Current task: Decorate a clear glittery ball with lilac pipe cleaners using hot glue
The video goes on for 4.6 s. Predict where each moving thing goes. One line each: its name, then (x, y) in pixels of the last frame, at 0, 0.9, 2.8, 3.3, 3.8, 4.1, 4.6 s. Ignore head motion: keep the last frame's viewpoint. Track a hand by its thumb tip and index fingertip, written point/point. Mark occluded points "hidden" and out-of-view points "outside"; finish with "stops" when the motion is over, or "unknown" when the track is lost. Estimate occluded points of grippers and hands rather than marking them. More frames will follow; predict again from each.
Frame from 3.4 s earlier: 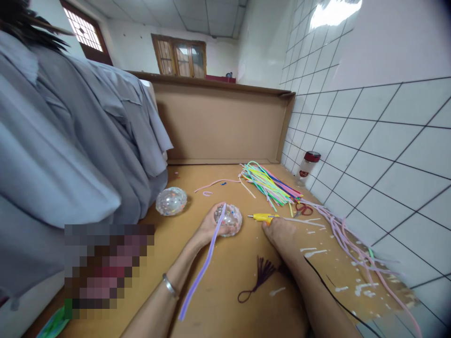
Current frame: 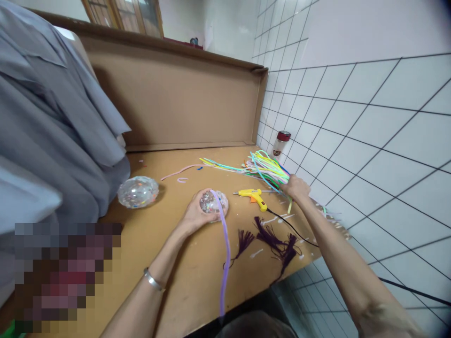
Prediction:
bundle of multicoloured pipe cleaners: (276, 175) (292, 187) hidden (281, 136) (229, 160) (229, 166) (235, 171)
right hand: (282, 185)/(289, 181) (261, 198)/(261, 199) unknown

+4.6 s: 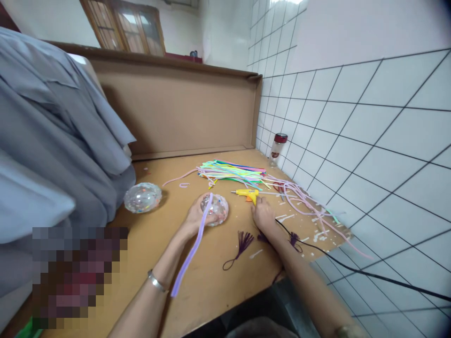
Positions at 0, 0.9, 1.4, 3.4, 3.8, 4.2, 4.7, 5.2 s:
clear glittery ball with lilac pipe cleaner attached: (214, 209) (214, 210) (215, 210) (206, 205) (209, 207) (205, 206) (210, 206) (215, 209)
yellow hot glue gun: (249, 194) (273, 196) stops
red-handled scissors: hidden hidden hidden (240, 210) (240, 210) (237, 205) (232, 189) (232, 189)
bunch of pale pink and lilac pipe cleaners: (309, 205) (309, 205) (309, 205) (302, 191) (305, 193) (285, 186) stops
left hand: (222, 216)/(211, 195) (222, 216)/(212, 197) (224, 218)/(213, 196) (214, 212)/(202, 193) (216, 213)/(203, 195) (212, 210)/(201, 194) (219, 216)/(206, 194) (223, 223)/(218, 196)
right hand: (254, 206)/(256, 201) (285, 203)/(285, 199) unknown

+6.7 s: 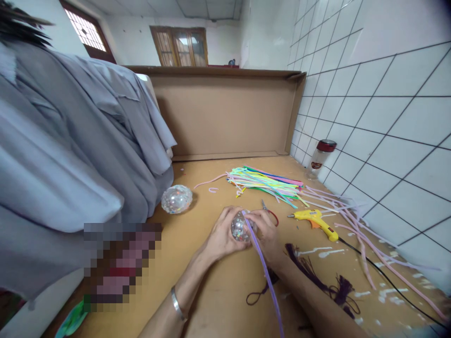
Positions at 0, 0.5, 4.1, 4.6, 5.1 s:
clear glittery ball with lilac pipe cleaner attached: (241, 226) (240, 224) hidden (231, 219) (230, 219)
left hand: (248, 242)/(246, 213) (247, 241)/(242, 210) (312, 255)/(290, 250) (308, 251)/(294, 249) (321, 264)/(295, 254)
right hand: (246, 226)/(242, 218) (235, 241)/(238, 208) unknown

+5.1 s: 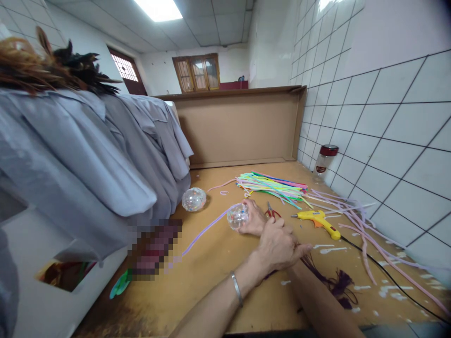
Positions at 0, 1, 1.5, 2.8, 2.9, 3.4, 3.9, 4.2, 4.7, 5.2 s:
clear glittery ball with lilac pipe cleaner attached: (237, 216) (240, 216) (247, 210) (243, 217) stops
left hand: (315, 252)/(295, 246) (313, 253)/(297, 251) (236, 234)/(237, 235) (252, 233)/(241, 203) (251, 232)/(242, 205) (249, 230)/(245, 203) (252, 233)/(244, 204) (249, 236)/(242, 208) (247, 231)/(240, 206) (247, 229)/(238, 204)
right hand: (238, 230)/(240, 204) (239, 229)/(241, 204) (245, 222)/(252, 198) (249, 228)/(245, 195) (251, 226)/(244, 195) (255, 226)/(244, 196) (246, 230)/(241, 202) (245, 239)/(243, 207) (243, 236)/(244, 206) (242, 234)/(244, 207)

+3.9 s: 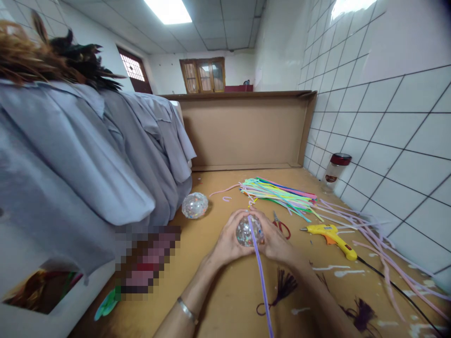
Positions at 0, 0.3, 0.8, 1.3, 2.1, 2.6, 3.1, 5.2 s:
left hand: (258, 249)/(251, 215) (255, 252)/(247, 218) (253, 246)/(244, 217) (252, 244)/(243, 213) (252, 235)/(244, 217) (253, 249)/(244, 218) (251, 247)/(245, 217) (255, 255)/(249, 221)
right hand: (251, 245)/(247, 213) (250, 255)/(248, 217) (248, 251)/(249, 216) (247, 249)/(249, 217) (248, 250)/(247, 217) (246, 249)/(247, 217) (246, 251)/(246, 218) (254, 222)/(248, 223)

